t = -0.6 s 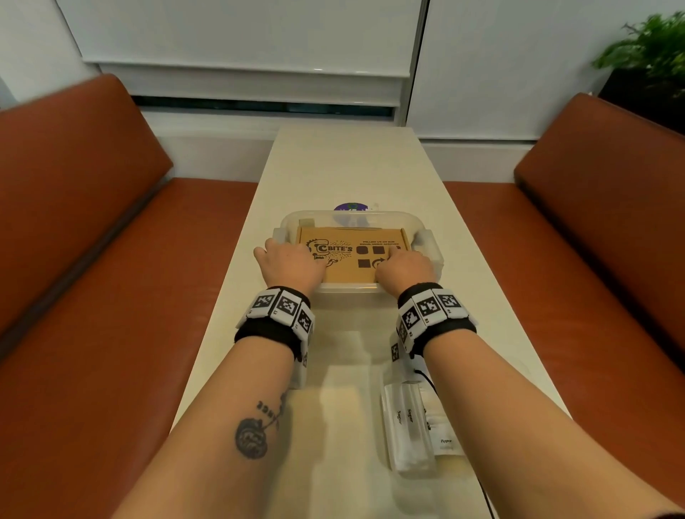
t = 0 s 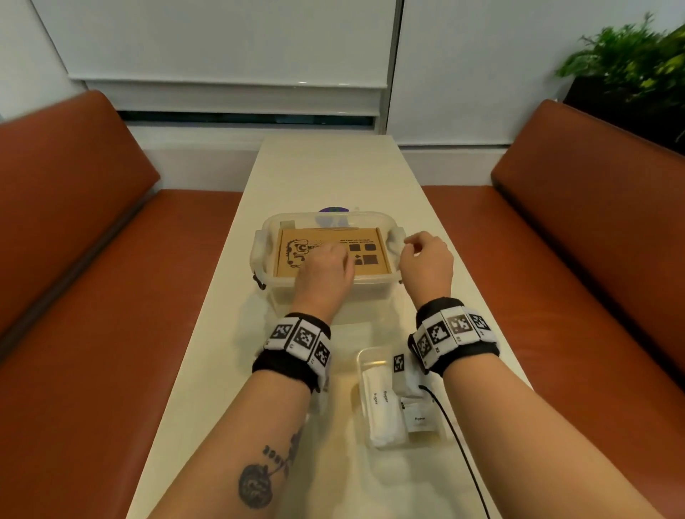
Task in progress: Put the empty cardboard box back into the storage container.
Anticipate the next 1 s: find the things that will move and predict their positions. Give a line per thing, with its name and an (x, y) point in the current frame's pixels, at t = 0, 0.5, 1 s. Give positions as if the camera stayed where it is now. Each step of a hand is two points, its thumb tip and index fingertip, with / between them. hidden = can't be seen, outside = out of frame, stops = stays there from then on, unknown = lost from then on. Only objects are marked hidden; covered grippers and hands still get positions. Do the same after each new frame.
clear plastic tray of medical supplies: (415, 394) (430, 402) (372, 400)
left hand: (352, 253)/(348, 262) (361, 353)/(349, 358) (299, 348)/(292, 356)
right hand: (414, 243)/(406, 239) (495, 361)/(484, 334) (440, 356)/(431, 336)

